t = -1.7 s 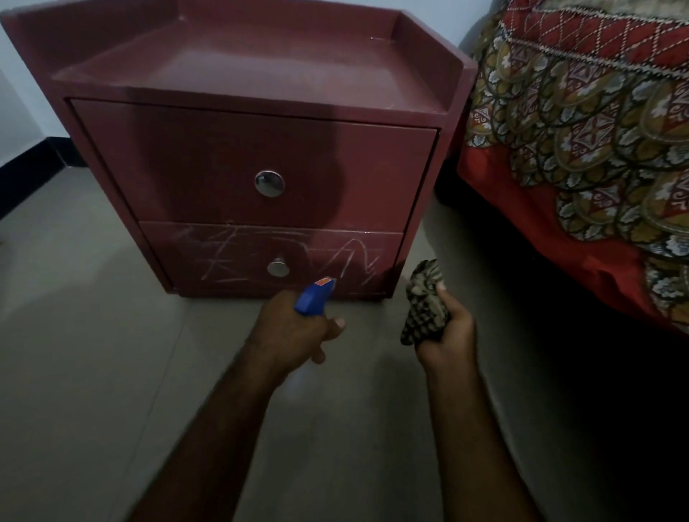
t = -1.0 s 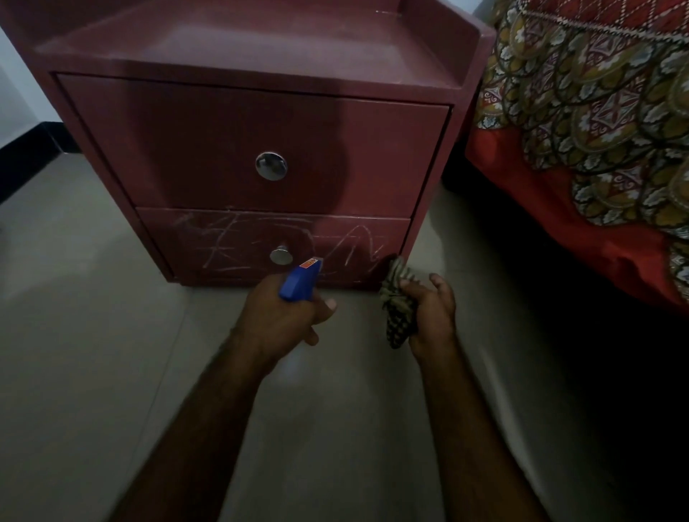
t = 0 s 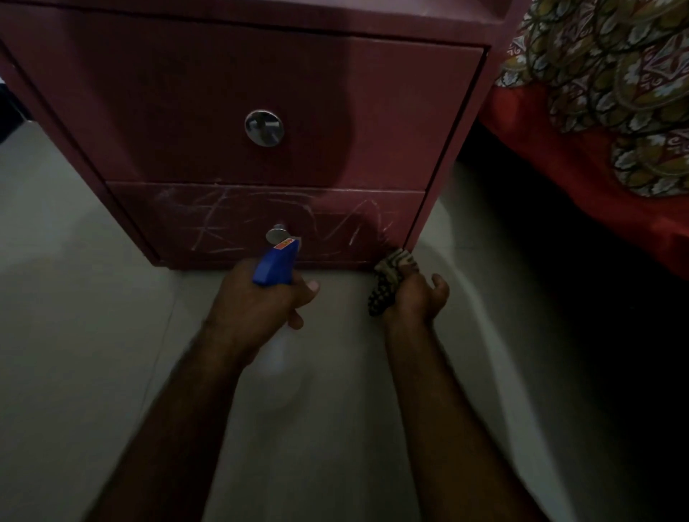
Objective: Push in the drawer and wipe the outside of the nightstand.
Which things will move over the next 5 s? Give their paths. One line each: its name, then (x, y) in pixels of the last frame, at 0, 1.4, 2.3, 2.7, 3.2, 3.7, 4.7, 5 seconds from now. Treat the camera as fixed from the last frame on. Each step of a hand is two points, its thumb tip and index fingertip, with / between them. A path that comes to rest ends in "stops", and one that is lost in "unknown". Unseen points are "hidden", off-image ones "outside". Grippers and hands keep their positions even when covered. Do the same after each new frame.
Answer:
spray bottle with blue nozzle: (274, 267) (260, 242) (243, 240) (226, 239) (203, 241) (197, 242) (200, 248) (176, 244)
checkered cloth: (390, 278) (362, 255) (397, 229) (384, 226) (343, 240) (360, 250) (338, 274) (362, 278)
left hand: (314, 285)/(302, 291) (311, 259)/(293, 266) (293, 257)/(277, 264) (276, 255)/(262, 263) (255, 255)/(242, 266) (248, 258)/(236, 266) (250, 263)/(237, 269) (230, 258)/(219, 268)
right hand: (395, 266)/(425, 272) (373, 240)/(403, 240) (405, 212)/(444, 221) (389, 205)/(430, 209) (355, 219)/(394, 215) (368, 230)/(404, 230) (343, 255)/(382, 252) (366, 262)/(406, 271)

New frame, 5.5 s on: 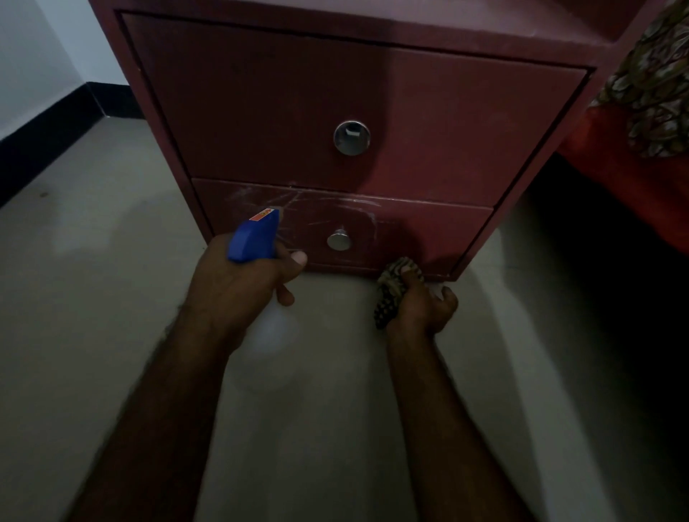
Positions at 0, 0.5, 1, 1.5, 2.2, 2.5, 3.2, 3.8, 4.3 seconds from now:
spray bottle with blue nozzle: (253, 240) (249, 238) (251, 239) (252, 242) (245, 231) (243, 228) (211, 230) (209, 223) (221, 226)
checkered cloth: (393, 288) (378, 278) (384, 266) (355, 254) (376, 238) (411, 236) (380, 227) (430, 221) (394, 212)
left hand: (298, 256)/(287, 265) (296, 254)/(283, 264) (298, 253)/(287, 263) (298, 257)/(288, 266) (295, 245)/(284, 255) (295, 244)/(284, 256) (265, 243)/(259, 243) (264, 236)/(256, 248) (272, 241)/(263, 252)
right hand: (397, 269)/(433, 281) (384, 260)/(414, 267) (387, 247)/(423, 252) (371, 230)/(408, 237) (390, 213)/(426, 228) (429, 212)/(459, 232) (391, 219)/(432, 221) (419, 216)/(480, 213) (385, 219)/(428, 194)

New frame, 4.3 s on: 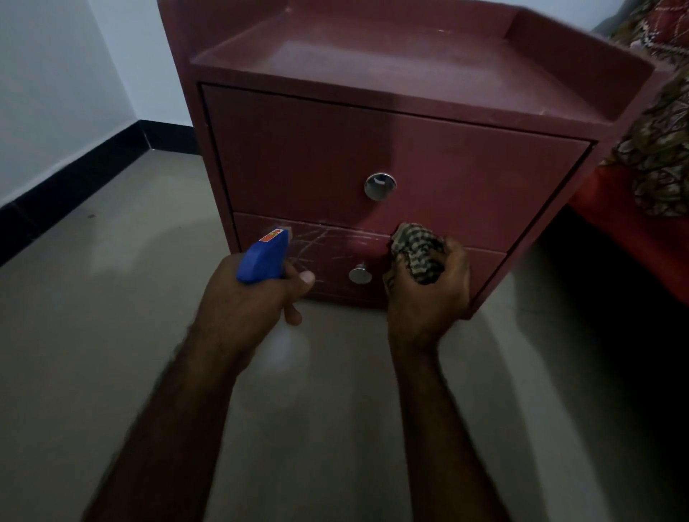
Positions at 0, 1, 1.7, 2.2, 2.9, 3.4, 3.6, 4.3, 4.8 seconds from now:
spray bottle with blue nozzle: (263, 259) (249, 261) (229, 255) (212, 254) (195, 256) (177, 255) (181, 260) (203, 269) (206, 267)
checkered cloth: (415, 254) (381, 243) (358, 238) (310, 232) (279, 228) (245, 228) (298, 238) (323, 262) (333, 280)
left hand: (306, 275)/(297, 284) (292, 273)/(282, 283) (271, 269)/(261, 275) (253, 266)/(243, 276) (238, 267)/(228, 275) (224, 265)/(217, 272) (224, 271)/(214, 278) (244, 281)/(234, 289) (248, 278)/(238, 286)
right hand: (407, 260)/(446, 239) (380, 247)/(406, 226) (346, 237)/(376, 211) (304, 233)/(334, 203) (273, 235)/(296, 200) (241, 237)/(259, 197) (295, 249)/(315, 215) (321, 266)/(332, 242) (330, 280)/(359, 259)

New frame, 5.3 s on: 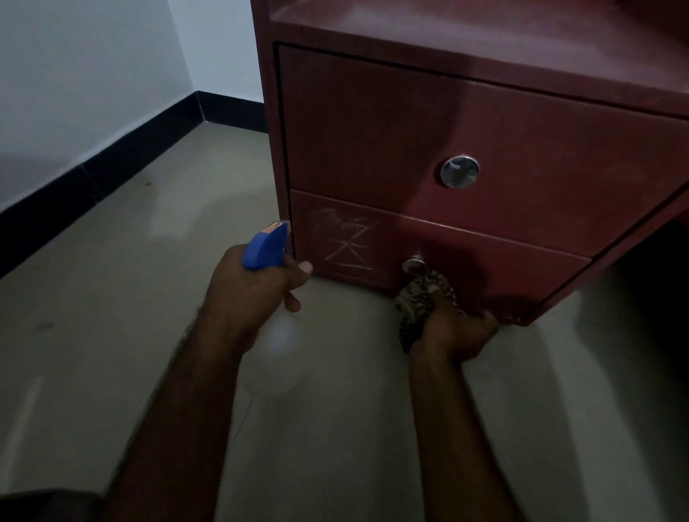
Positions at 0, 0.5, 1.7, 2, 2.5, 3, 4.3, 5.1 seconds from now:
spray bottle with blue nozzle: (265, 249) (257, 248) (236, 242) (246, 252) (276, 269) (270, 261) (253, 251) (237, 244)
checkered cloth: (420, 302) (379, 296) (345, 285) (321, 279) (359, 282) (347, 268) (343, 265) (341, 250)
left hand: (305, 266)/(294, 273) (298, 264)/(289, 269) (278, 258)/(269, 264) (285, 269)/(277, 274) (307, 295)/(295, 300) (302, 287)/(294, 289) (293, 273)/(283, 279) (278, 260)/(269, 267)
right hand: (425, 284)/(463, 298) (387, 281)/(402, 291) (349, 272)/(362, 276) (328, 265)/(337, 265) (371, 274)/(373, 268) (352, 258)/(349, 254) (344, 266)/(347, 253) (345, 232)/(366, 242)

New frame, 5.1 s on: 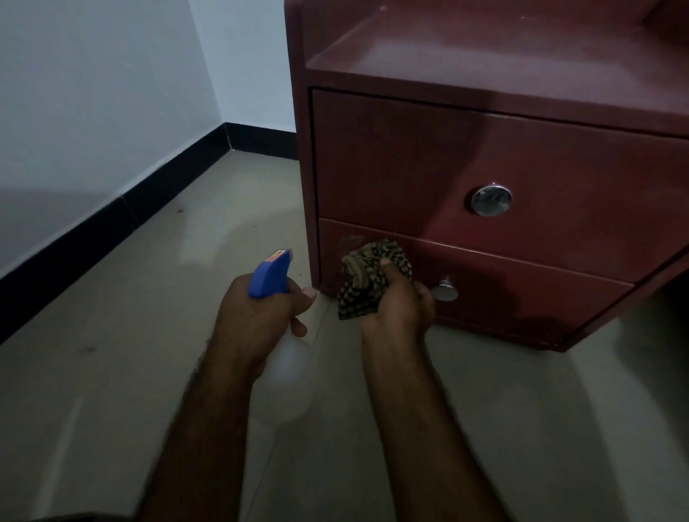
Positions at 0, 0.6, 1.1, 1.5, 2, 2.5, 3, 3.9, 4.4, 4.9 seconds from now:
spray bottle with blue nozzle: (269, 277) (254, 278) (238, 273) (240, 275) (241, 274) (254, 267) (297, 268) (330, 271) (329, 275) (307, 282)
checkered cloth: (368, 278) (349, 270) (357, 281) (333, 287) (318, 262) (378, 260) (458, 274) (619, 319) (581, 332) (555, 352)
left hand: (309, 292)/(300, 299) (295, 290)/(286, 295) (280, 284)/(270, 286) (281, 282)/(271, 286) (284, 282)/(274, 286) (301, 276)/(291, 278) (345, 279)/(340, 277) (387, 287)/(367, 272) (376, 292)/(368, 288) (351, 298)/(345, 293)
right hand: (373, 261)/(393, 269) (350, 250)/(365, 255) (365, 273)/(369, 274) (337, 271)/(340, 273) (326, 254)/(333, 253) (391, 252)/(386, 243) (471, 280)/(465, 259) (619, 338)/(624, 319) (593, 317)/(589, 327) (558, 342)/(560, 343)

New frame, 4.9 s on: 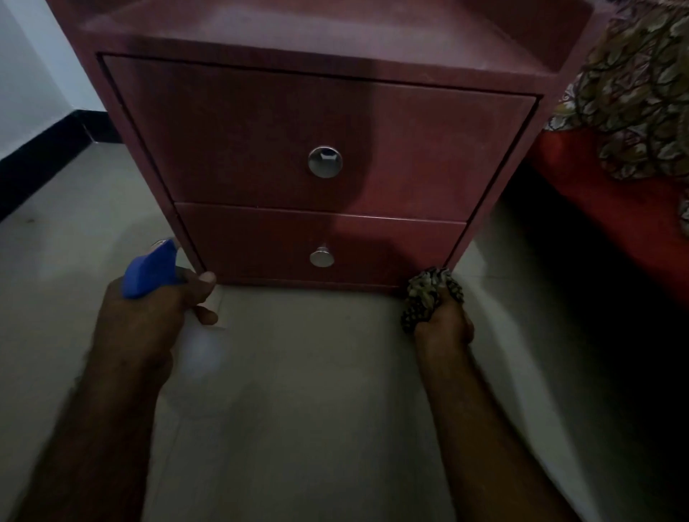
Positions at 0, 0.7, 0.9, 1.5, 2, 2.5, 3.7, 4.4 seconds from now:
spray bottle with blue nozzle: (150, 272) (121, 260) (130, 264) (124, 265) (82, 267) (44, 269) (101, 245) (145, 225)
checkered cloth: (427, 295) (347, 294) (350, 294) (366, 300) (254, 293) (213, 287) (367, 237) (474, 202)
left hand: (208, 280)/(199, 277) (185, 267)/(174, 266) (193, 270)/(184, 259) (185, 271)/(174, 267) (147, 269)/(133, 269) (112, 268)/(99, 271) (172, 248)/(158, 244) (220, 227)/(212, 231)
right hand: (429, 286)/(431, 287) (355, 286)/(360, 288) (357, 293)/(362, 285) (359, 303)/(372, 303) (239, 288)/(254, 289) (205, 284)/(221, 287) (376, 242)/(377, 227) (479, 194)/(479, 199)

